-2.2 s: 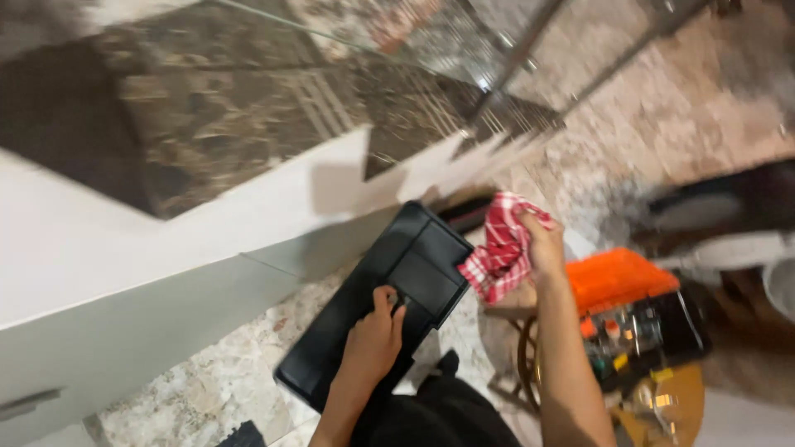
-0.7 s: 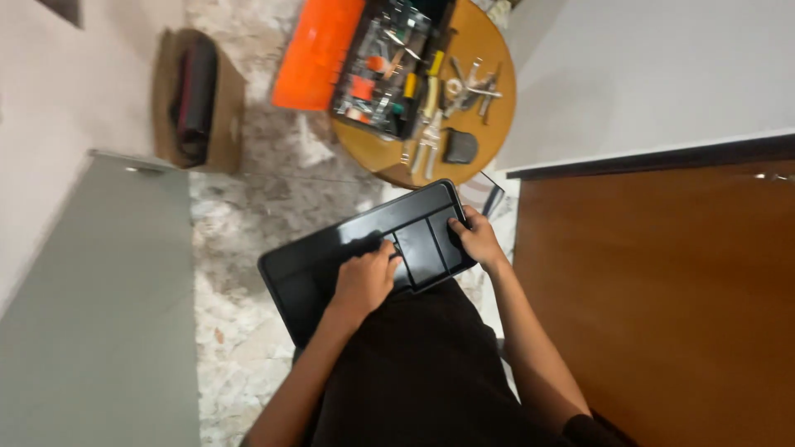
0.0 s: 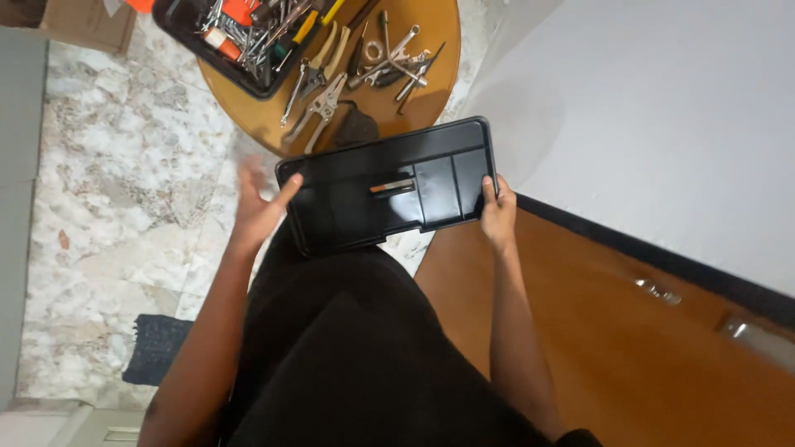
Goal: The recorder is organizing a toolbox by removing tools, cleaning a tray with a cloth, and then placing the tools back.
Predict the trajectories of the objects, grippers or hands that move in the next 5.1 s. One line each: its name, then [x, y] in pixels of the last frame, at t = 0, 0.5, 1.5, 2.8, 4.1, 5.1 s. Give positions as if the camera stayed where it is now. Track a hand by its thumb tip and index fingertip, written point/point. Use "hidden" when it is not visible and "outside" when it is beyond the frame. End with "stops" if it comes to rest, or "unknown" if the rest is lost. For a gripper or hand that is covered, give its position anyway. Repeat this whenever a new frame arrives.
black plastic tool tray: [388, 189] [402, 151] [410, 121] [406, 101] [502, 108] [494, 121]
left hand: [293, 180]/[267, 163] [320, 148]/[327, 167] [363, 151]/[372, 161] [351, 137]/[351, 144] [403, 128]/[409, 125] [396, 164]/[416, 163]
right hand: [485, 177]/[480, 182] [477, 72]/[472, 62] [377, 60]/[363, 63] [448, 41]/[452, 24] [415, 96]/[404, 85] [429, 69]/[403, 65]

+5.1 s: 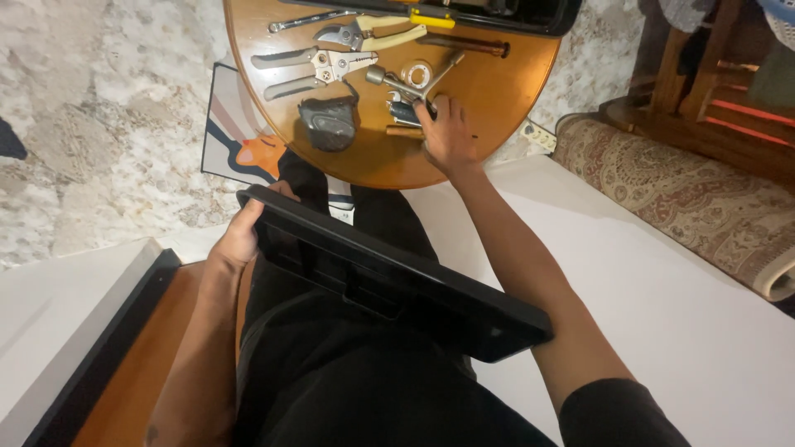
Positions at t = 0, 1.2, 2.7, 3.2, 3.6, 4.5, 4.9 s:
black plastic tool tray: [395, 276] [404, 276] [424, 286] [438, 285] [449, 284] [446, 276] [434, 266]
bunch of metal tools with Y-shaped socket wrench: [414, 99] [416, 95] [448, 96] outside outside outside outside
left hand: [255, 196]/[293, 208] [270, 192]/[300, 211] [305, 176]/[327, 177] [317, 181]/[330, 173] [336, 183]/[347, 175] [340, 179]/[342, 172] [330, 176]/[339, 167]
right hand: [432, 136]/[418, 102] [426, 134]/[422, 105] [443, 127]/[442, 99] [447, 16]/[467, 24] outside [428, 5]/outside [433, 11]/outside

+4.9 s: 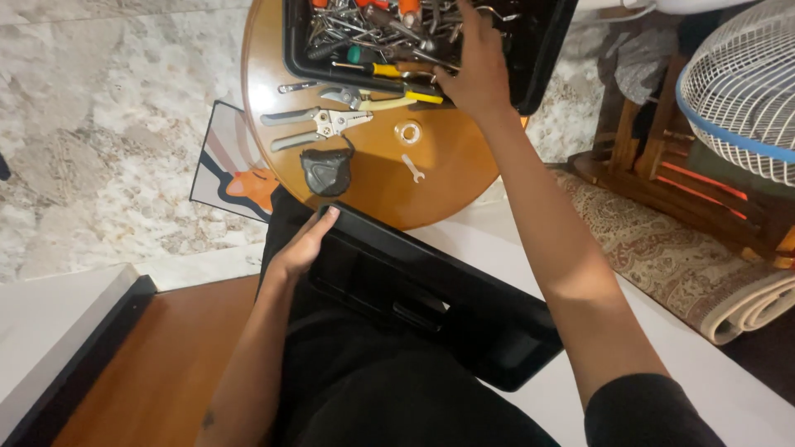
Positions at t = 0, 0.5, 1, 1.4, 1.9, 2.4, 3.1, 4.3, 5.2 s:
black plastic tool tray: [429, 298] [430, 296] [415, 294] [413, 298] [404, 305] [408, 309] [421, 315] [443, 312] [433, 300]
bunch of metal tools with Y-shaped socket wrench: [425, 56] [443, 42] stops
small roll of tape: [407, 132] [407, 132] [407, 132] [407, 132] [407, 132] [441, 129] [445, 60] [376, 5] [376, 5]
dark rusty metal bar: [465, 94] [465, 94] [465, 94] [465, 94] [465, 94] [486, 127] [475, 1] [408, 4] [408, 4]
cream-handled pruning shears: [363, 99] [363, 99] [363, 99] [363, 99] [363, 99] [363, 99] [363, 99] [363, 99] [394, 102]
left hand: [334, 209]/[339, 200] [344, 205]/[343, 201] [331, 204]/[330, 212] [332, 206]/[338, 216] [327, 209]/[329, 219] [328, 210]/[330, 216] [345, 210]/[342, 217] [365, 215]/[367, 218] [362, 203]/[366, 207]
right hand: [438, 70]/[459, 3] [410, 165]/[419, 143] [420, 157]/[417, 141] [425, 140]/[430, 123] [429, 119]/[451, 81] [436, 123]/[438, 104] [421, 67]/[442, 25] [369, 79]/[368, 70] [414, 128]/[414, 91]

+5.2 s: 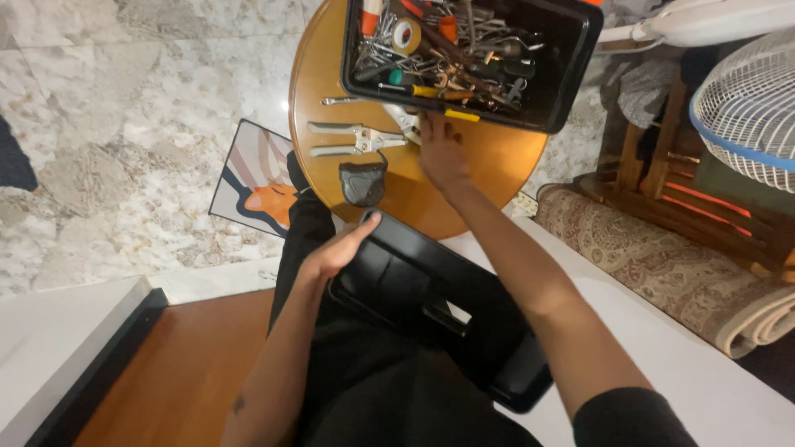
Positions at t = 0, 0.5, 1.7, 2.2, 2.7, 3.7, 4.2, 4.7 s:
black plastic tool tray: [441, 310] [446, 285] [449, 286] [448, 286] [436, 287] [422, 298] [430, 299] [434, 296]
cream-handled pruning shears: [407, 122] [417, 101] [377, 72] stops
grey-handled wire stripper: [356, 139] [356, 139] [356, 139] [356, 139] [350, 138] [364, 133] [355, 139] [388, 39]
small black pouch: [361, 183] [361, 183] [361, 183] [361, 183] [351, 174] [365, 167] [373, 176] [376, 170]
left hand: [375, 215]/[376, 220] [388, 185]/[371, 193] [393, 191]/[394, 182] [395, 192]/[397, 186] [389, 198]/[391, 190] [374, 210]/[366, 215] [373, 211]/[366, 216] [377, 209]/[370, 203]
right hand: [422, 146]/[424, 112] [427, 131]/[432, 79] [332, 197]/[308, 145] [350, 201]/[317, 147] [359, 195]/[331, 138] [363, 187]/[351, 133] [345, 155]/[348, 135] [385, 64]/[377, 8]

